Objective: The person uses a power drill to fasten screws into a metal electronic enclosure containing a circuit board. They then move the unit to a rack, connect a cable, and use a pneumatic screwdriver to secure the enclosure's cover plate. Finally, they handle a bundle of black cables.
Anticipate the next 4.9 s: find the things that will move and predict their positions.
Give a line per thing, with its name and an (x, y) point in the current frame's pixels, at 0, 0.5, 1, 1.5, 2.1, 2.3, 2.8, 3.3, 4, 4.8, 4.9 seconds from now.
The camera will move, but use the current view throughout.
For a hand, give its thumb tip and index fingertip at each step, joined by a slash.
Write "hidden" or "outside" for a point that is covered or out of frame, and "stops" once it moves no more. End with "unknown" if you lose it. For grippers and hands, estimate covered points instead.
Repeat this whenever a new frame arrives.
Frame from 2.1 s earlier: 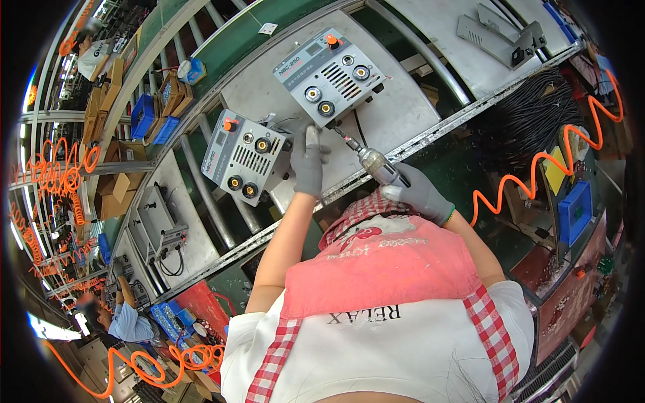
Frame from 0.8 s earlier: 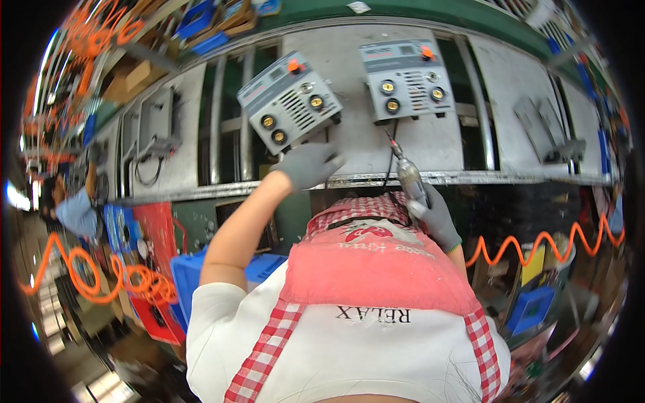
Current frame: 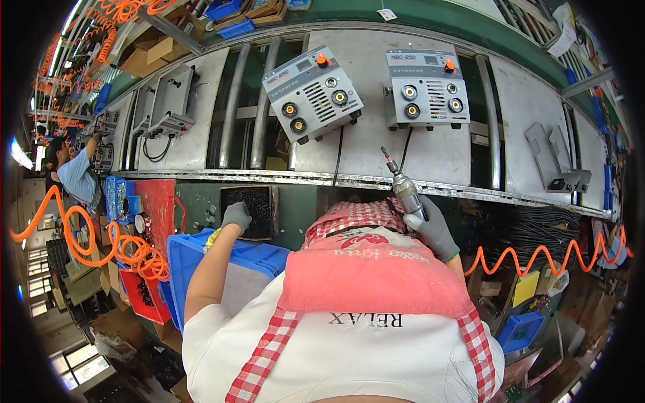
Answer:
silver pneumatic screwdriver: (406, 193) (475, 223) (483, 210) (489, 210) (469, 211) (429, 208) (438, 210) (452, 185) (454, 177) (438, 168) (437, 168)
gray welder enclosure with orange knob and cord: (426, 89) (426, 89) (426, 89) (426, 89) (426, 89) (426, 89) (426, 89) (426, 89) (408, 93) (394, 90) (392, 89)
left hand: (248, 217)/(245, 212) (245, 204)/(236, 202) (258, 178)/(250, 179) (248, 215)/(241, 212) (254, 200)/(251, 199) (332, 161)/(334, 169) (423, 146)/(425, 154) (457, 132)/(436, 135) (463, 95)/(443, 89) (450, 85)/(429, 80) (449, 85)/(427, 79)
right hand: (408, 219)/(407, 207) (474, 228)/(480, 234) (484, 202)/(490, 203) (487, 209)/(491, 206) (465, 240)/(458, 223) (431, 242)/(429, 226) (435, 243)/(435, 231) (448, 214)/(445, 206) (450, 204)/(448, 197) (433, 194)/(434, 187) (433, 200)/(437, 186)

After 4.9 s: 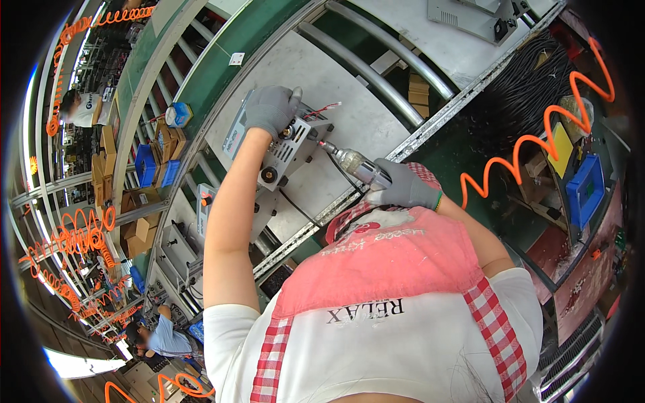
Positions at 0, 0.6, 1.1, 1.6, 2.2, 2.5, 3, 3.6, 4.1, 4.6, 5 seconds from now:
silver pneumatic screwdriver: (358, 167) (450, 131) hidden hidden hidden hidden hidden hidden hidden hidden hidden
gray welder enclosure with orange knob and cord: (274, 141) (270, 144) (270, 144) (299, 101) (299, 94) (299, 94) (299, 94) (286, 105) (272, 128) (222, 175) (222, 175)
gray welder enclosure with orange knob and cord: (207, 209) (207, 209) (223, 223) (231, 205) (244, 155) (244, 155) (244, 155) (244, 155) (217, 182) (164, 248) (164, 248)
gray bent metal cover plate: (467, 17) (467, 17) (467, 17) (467, 17) (467, 17) (467, 17) (467, 17) (467, 17) (467, 17) (467, 17) (433, 41)
gray bent metal cover plate: outside outside outside outside outside outside outside outside outside outside (464, 8)
flat metal conveyor pallet: (302, 136) (302, 136) (302, 136) (302, 136) (302, 136) (302, 136) (302, 136) (285, 156) (255, 170) (225, 179) (225, 179)
flat metal conveyor pallet: (457, 35) (457, 35) (457, 35) (457, 35) (457, 35) (457, 35) (457, 35) (457, 35) (432, 5) (425, 14) (405, 31)
left hand: (301, 91)/(286, 104) (203, 217)/(200, 215) (218, 249)/(221, 247) (233, 213)/(228, 215) (253, 206)/(245, 208) (336, 207)/(334, 208) (309, 202)/(308, 200) (324, 197)/(309, 193) (307, 228)/(291, 219) (295, 217)/(295, 217) (360, 116)/(356, 112)
right hand: (374, 199)/(374, 177) (447, 121)/(453, 118) (408, 115)/(409, 108) (296, 130)/(287, 123) (338, 168)/(340, 161) (357, 221)/(365, 216) (322, 157)/(323, 147) (330, 101)/(323, 94) (458, 74)/(466, 61) (450, 77)/(456, 69) (403, 110)/(410, 99)

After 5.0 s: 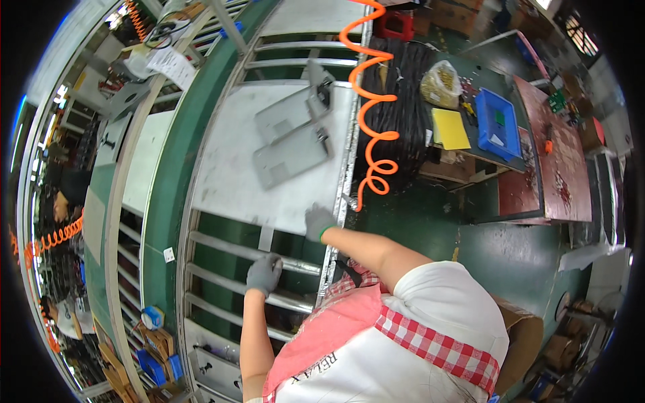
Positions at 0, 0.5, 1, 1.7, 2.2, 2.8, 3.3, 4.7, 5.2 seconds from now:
gray bent metal cover plate: (292, 156) (275, 229) (258, 284) (258, 284) (258, 284) (262, 294) (264, 291) (254, 309) (241, 323)
gray bent metal cover plate: (292, 111) (279, 170) (265, 209) (256, 230) (256, 230) (256, 230) (256, 230) (256, 230) (249, 246)
black power cable: hidden hidden hidden (397, 166) (436, 198) (369, 233) (279, 278) (283, 300) (301, 313)
black power cable: hidden hidden hidden (400, 168) (438, 201) (372, 231) (289, 275) hidden (279, 251)
flat metal conveyor pallet: (272, 156) (255, 271) stops
left hand: (280, 262)/(277, 259) (310, 187)/(285, 174) (287, 211)/(278, 201) (407, 183)/(387, 174) (399, 246)/(404, 232) (297, 291)/(296, 285) (284, 281)/(277, 276) (287, 302)/(287, 314) (273, 250)/(272, 252)
right hand: (311, 227)/(311, 212) (385, 206)/(386, 209) (406, 112)/(410, 116) (409, 183)/(406, 192) (464, 143)/(444, 147) (366, 209)/(342, 202) (282, 276)/(284, 278) (292, 297)/(295, 290) (278, 254)/(273, 256)

